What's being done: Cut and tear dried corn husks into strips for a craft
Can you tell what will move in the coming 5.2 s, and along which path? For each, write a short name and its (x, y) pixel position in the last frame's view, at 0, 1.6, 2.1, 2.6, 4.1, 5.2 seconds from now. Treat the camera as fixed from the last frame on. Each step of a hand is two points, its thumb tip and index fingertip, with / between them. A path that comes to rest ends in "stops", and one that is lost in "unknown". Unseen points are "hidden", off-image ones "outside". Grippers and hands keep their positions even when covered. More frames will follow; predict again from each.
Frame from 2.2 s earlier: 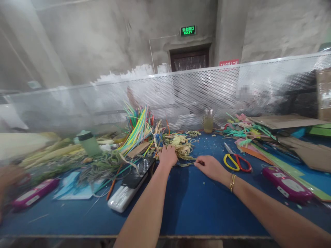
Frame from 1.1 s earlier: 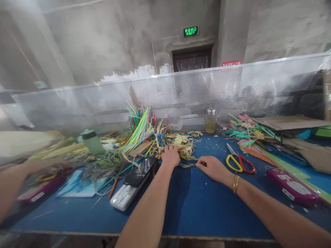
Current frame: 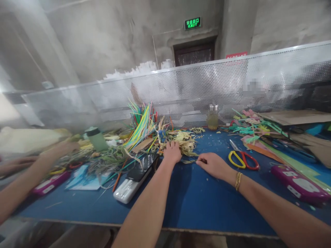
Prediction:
dried corn husk with stalk: hidden hidden hidden (154, 114) (190, 133) (201, 127)
right hand: (198, 162)/(199, 165) (198, 163)/(200, 167) (198, 163)/(199, 167) (198, 164)/(198, 166) (196, 157)/(198, 156) (200, 147)/(201, 157)

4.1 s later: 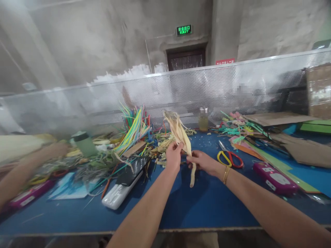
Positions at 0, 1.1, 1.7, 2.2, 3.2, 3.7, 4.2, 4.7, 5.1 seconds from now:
dried corn husk with stalk: (180, 135) (190, 130) (205, 121) (193, 130) (173, 141) (178, 139) (174, 137) stops
small corn husk scrap: hidden (174, 139) (189, 139) (180, 145) hidden hidden hidden hidden hidden
left hand: (184, 142)/(182, 145) (185, 142)/(187, 142) (191, 143)/(192, 154) (186, 143)/(182, 141) unknown
right hand: (186, 158)/(188, 157) (189, 149)/(190, 158) (202, 140)/(200, 143) (192, 149)/(190, 153) (185, 157)/(186, 165) (191, 148)/(190, 157) (186, 157)/(188, 159) (186, 158)/(187, 158) (187, 161)/(186, 158)

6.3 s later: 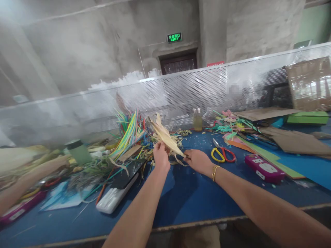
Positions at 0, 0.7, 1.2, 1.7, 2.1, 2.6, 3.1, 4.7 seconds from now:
dried corn husk with stalk: (167, 137) (164, 137) (166, 138) (172, 139) (167, 146) (166, 139) (164, 145) (168, 146)
right hand: (185, 159)/(186, 159) (186, 156)/(188, 159) (188, 155)/(189, 157) (190, 157)/(191, 159) (190, 159)/(191, 160) (185, 165)/(185, 161) (183, 169)/(186, 165) (187, 165)/(187, 163)

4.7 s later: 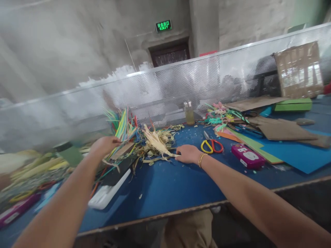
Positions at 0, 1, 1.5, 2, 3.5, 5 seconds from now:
left hand: (122, 145)/(122, 146) (170, 141)/(169, 141) (174, 144)/(174, 144) stops
right hand: (176, 159)/(177, 157) (177, 135)/(174, 141) (174, 139)/(178, 141) (170, 144)/(174, 143) stops

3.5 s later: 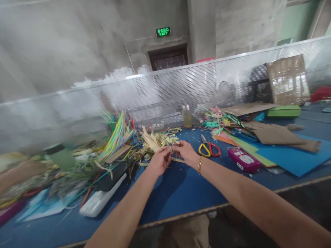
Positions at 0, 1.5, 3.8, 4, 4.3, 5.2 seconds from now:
dried corn husk with stalk: (152, 141) (152, 141) (152, 141) (152, 141) (148, 142) (148, 132)
left hand: (171, 148)/(169, 148) (172, 147)/(171, 148) (182, 161)/(183, 160) (170, 154)/(173, 157) (164, 154)/(166, 157) (160, 138)/(161, 140)

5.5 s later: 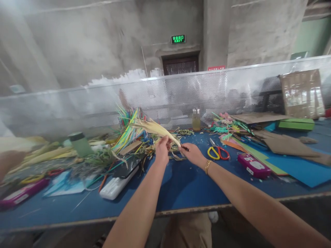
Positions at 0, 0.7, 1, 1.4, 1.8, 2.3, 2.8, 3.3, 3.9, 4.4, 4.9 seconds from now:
dried corn husk with stalk: (157, 130) (164, 129) (160, 131) (159, 138) (157, 144) (161, 139) (157, 143) (158, 142) (159, 146) (158, 147) (160, 145)
left hand: (169, 135)/(168, 138) (170, 136)/(167, 138) (166, 139)/(164, 140) (155, 135)/(161, 137) (160, 142)/(158, 143) (154, 138)/(163, 137) (164, 141)/(170, 144) (168, 143)/(172, 145) (161, 138)/(165, 138) (163, 142)/(163, 142) (158, 139)/(164, 141)
right hand: (179, 148)/(182, 154) (182, 151)/(185, 149) (178, 153)/(180, 150) (177, 155)/(181, 156) (173, 159)/(180, 160) (176, 154)/(182, 157) (175, 158)/(177, 158) (176, 158)/(177, 163) (173, 158)/(174, 163) (173, 161)/(175, 166) (176, 155)/(178, 159)

